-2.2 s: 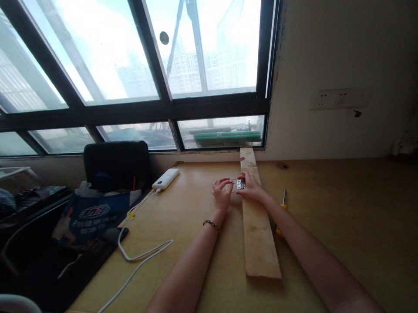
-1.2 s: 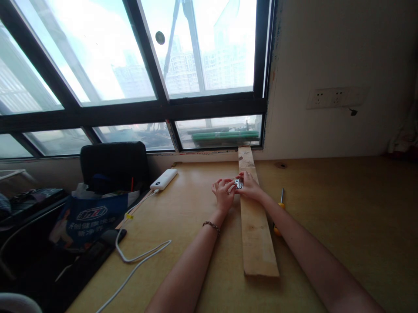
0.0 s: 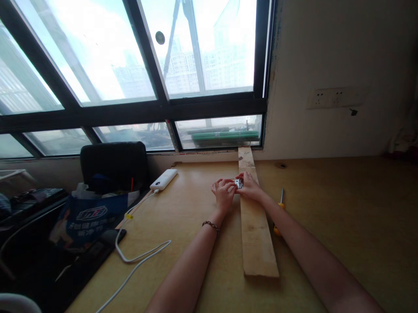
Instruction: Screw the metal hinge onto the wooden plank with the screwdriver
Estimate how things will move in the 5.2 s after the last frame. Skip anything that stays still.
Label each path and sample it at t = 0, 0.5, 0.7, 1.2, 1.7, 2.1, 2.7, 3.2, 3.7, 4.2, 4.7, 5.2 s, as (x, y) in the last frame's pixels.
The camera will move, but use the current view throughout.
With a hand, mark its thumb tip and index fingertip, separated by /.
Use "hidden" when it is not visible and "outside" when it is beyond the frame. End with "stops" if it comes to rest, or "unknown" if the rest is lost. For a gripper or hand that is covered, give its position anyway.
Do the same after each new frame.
yellow and black screwdriver: (280, 217) (280, 217) (280, 217) (280, 217) (280, 217) (280, 217) (280, 217) (280, 217) (281, 219) (281, 209) (265, 200) (185, 167)
left hand: (236, 187)/(237, 186) (235, 187)/(237, 186) (231, 185)/(231, 180) (223, 185)/(223, 185) (228, 184)/(226, 184) (225, 186)/(223, 185) (227, 188)/(227, 185) (226, 189)/(226, 188) (231, 191)/(228, 178) (242, 196)/(247, 190) (270, 209)/(272, 203) (189, 152)/(178, 155)
right hand: (235, 191)/(239, 178) (235, 191)/(239, 177) (235, 192)/(239, 177) (235, 193)/(239, 177) (235, 192)/(239, 177) (235, 193)/(238, 177) (235, 194)/(236, 175) (236, 190)/(237, 172) (275, 199)/(282, 199) (279, 199)/(284, 199) (275, 201)/(273, 196) (237, 197)/(237, 172)

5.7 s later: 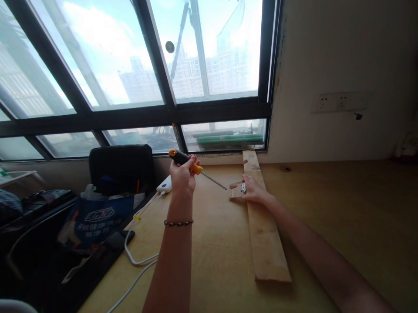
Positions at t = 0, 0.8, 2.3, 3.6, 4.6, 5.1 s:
yellow and black screwdriver: (193, 167) (223, 163) (231, 163) (233, 163) (229, 162) (233, 163)
left hand: (195, 156)/(185, 156) (231, 153)/(222, 158) (237, 158)/(231, 156) (241, 160)/(236, 158) (233, 158)/(229, 156) (241, 158)/(234, 159)

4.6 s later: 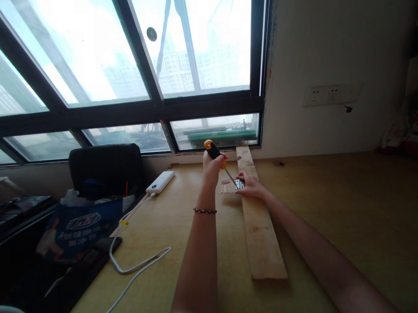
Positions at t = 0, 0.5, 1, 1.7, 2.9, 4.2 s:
yellow and black screwdriver: (220, 160) (224, 161) (222, 160) (225, 161) (229, 162) (221, 163)
left hand: (225, 156)/(220, 153) (233, 155)/(225, 156) (226, 156)/(220, 151) (231, 154)/(225, 155) (240, 161)/(227, 159) (229, 162)/(219, 161)

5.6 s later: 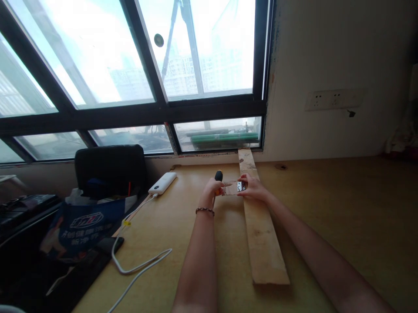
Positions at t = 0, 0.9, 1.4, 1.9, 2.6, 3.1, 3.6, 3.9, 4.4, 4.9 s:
yellow and black screwdriver: (218, 178) (212, 177) (220, 165) (222, 164) (222, 163) (224, 164) (226, 164) (228, 165) (230, 164) (237, 166)
left hand: (225, 186)/(221, 182) (222, 169)/(216, 170) (226, 155)/(219, 158) (228, 157)/(222, 158) (229, 156)/(223, 156) (231, 157)/(225, 157) (234, 158)/(228, 160) (237, 163)/(228, 164) (236, 165)/(225, 153) (241, 170)/(238, 160)

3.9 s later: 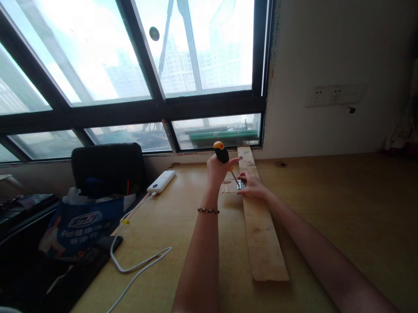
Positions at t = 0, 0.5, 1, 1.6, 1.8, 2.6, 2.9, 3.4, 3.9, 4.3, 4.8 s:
yellow and black screwdriver: (227, 163) (228, 162) (236, 163) (230, 165) (227, 166) stops
left hand: (236, 161)/(227, 162) (235, 163)/(223, 151) (240, 168)/(237, 157) (239, 162)/(234, 160) (239, 163)/(232, 162) (224, 166)/(226, 158) (230, 163)/(228, 160) (235, 160)/(227, 156) (226, 162)/(228, 154) stops

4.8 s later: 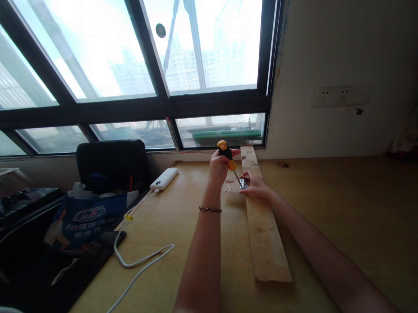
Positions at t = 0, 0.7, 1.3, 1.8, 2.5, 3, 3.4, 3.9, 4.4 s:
yellow and black screwdriver: (231, 162) (225, 160) (221, 158) (225, 160) (231, 163) (243, 162) (241, 161) (240, 164) (239, 164)
left hand: (228, 160)/(231, 151) (222, 157)/(223, 148) (217, 155)/(216, 148) unknown
right hand: (241, 193)/(242, 176) (241, 193)/(242, 177) (240, 193)/(240, 177) (249, 190)/(250, 171) stops

